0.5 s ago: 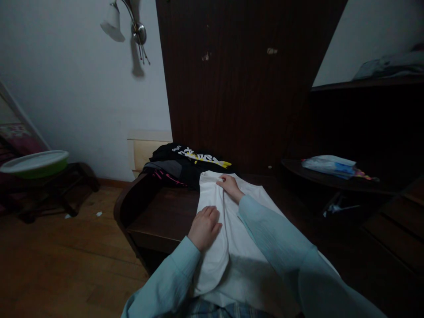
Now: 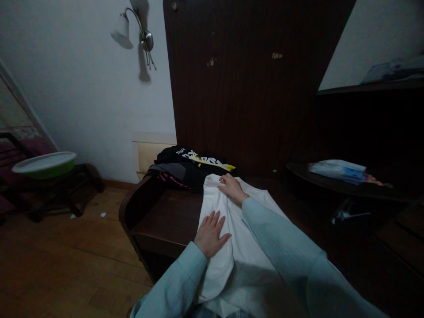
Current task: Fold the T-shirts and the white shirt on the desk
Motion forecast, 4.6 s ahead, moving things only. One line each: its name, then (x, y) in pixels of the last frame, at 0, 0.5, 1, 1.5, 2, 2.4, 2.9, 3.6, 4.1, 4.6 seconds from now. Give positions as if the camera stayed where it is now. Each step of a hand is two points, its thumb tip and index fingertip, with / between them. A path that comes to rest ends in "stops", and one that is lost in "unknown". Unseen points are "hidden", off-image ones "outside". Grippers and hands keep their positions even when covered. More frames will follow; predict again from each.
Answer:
white shirt: (238, 240) (234, 242) (242, 246) (249, 244) (249, 246) (247, 246) (244, 245) (243, 245) (240, 244) (239, 245)
right hand: (219, 187)/(218, 183) (212, 177)/(210, 177) (221, 212)/(216, 204) (267, 196)/(266, 195) (269, 201)/(274, 201) (245, 197)/(247, 199) (244, 198)/(248, 206) (308, 283)/(316, 291) outside/(245, 297) (252, 196)/(247, 192)

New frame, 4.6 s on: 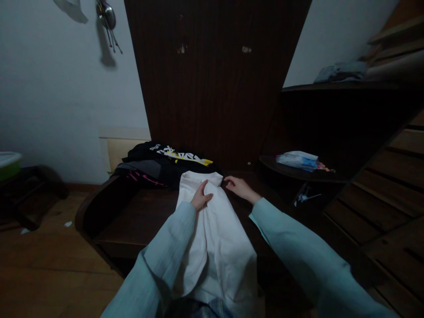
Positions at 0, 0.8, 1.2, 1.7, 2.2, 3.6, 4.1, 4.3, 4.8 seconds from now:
left hand: (211, 195)/(208, 180) (211, 198)/(215, 189) (198, 189)/(200, 190) (204, 205)/(201, 207) (207, 237)/(205, 239) (221, 250)/(213, 256) (221, 255)/(217, 259) (217, 248)/(216, 251) (209, 249)/(205, 252)
right hand: (227, 188)/(223, 185) (217, 184)/(213, 181) (212, 191)/(209, 186) (208, 197)/(209, 201) (203, 202)/(205, 205) (207, 197)/(209, 201) (211, 191)/(212, 197) (213, 188)/(213, 193) (204, 194)/(207, 199)

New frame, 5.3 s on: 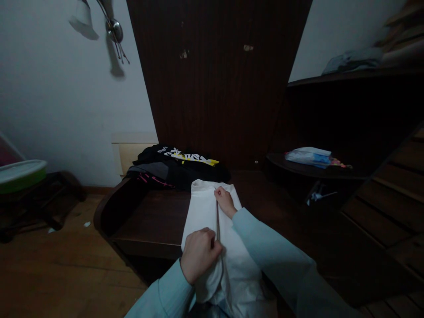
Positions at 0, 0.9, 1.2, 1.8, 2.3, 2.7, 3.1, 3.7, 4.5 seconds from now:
white shirt: (224, 238) (223, 236) (224, 235) (223, 235) (222, 244) (239, 246) (246, 246) (233, 247) (222, 248)
left hand: (214, 243)/(213, 247) (230, 238)/(227, 220) unknown
right hand: (215, 193)/(214, 196) (222, 193)/(220, 187) (217, 190)/(216, 189) (210, 196)/(212, 191) (210, 192)/(209, 187) (232, 194)/(234, 192) (233, 193)/(236, 192) (215, 196)/(217, 195) (216, 192)/(217, 194)

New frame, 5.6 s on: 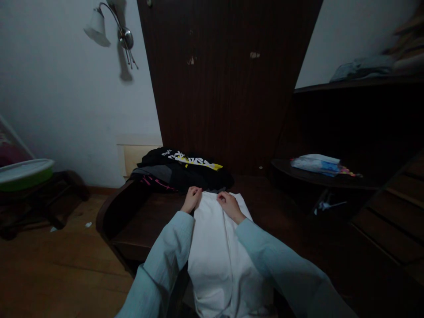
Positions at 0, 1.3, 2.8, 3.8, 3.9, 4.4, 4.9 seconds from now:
white shirt: (220, 252) (221, 251) (227, 248) (229, 225) (227, 219) (226, 230) (224, 234)
left hand: (200, 189)/(202, 192) (201, 196)/(200, 191) (199, 199)/(198, 201) (203, 162)/(209, 159) (206, 161)/(211, 152) (214, 198)/(212, 200) (209, 223)/(206, 229)
right hand: (218, 199)/(217, 200) (218, 201)/(218, 201) (244, 200)/(250, 204) (237, 158)/(236, 155) unknown

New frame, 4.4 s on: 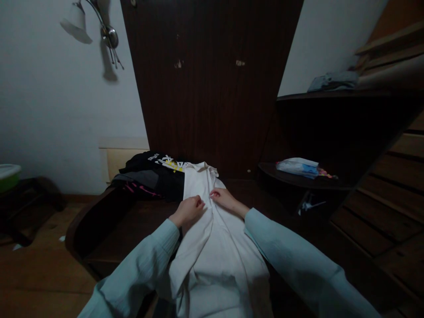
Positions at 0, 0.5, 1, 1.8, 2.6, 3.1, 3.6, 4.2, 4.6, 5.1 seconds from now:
white shirt: (215, 237) (213, 242) (215, 240) (213, 241) (213, 245) (207, 245) (209, 236) (215, 238) stops
left hand: (203, 204)/(201, 206) (197, 232)/(194, 238) (199, 269)/(191, 256) outside/(233, 310) (186, 235)/(184, 223) (178, 231)/(180, 227) (228, 263)/(221, 267) (215, 215)/(213, 204) (209, 212)/(214, 209) (212, 217)/(215, 212)
right hand: (212, 199)/(210, 198) (209, 211)/(208, 211) (209, 211)/(208, 212) (210, 211)/(209, 212) (209, 211)/(209, 212) (206, 208)/(207, 210) (219, 200)/(220, 202) (232, 208)/(233, 211) (235, 204)/(235, 210) (226, 197)/(227, 199)

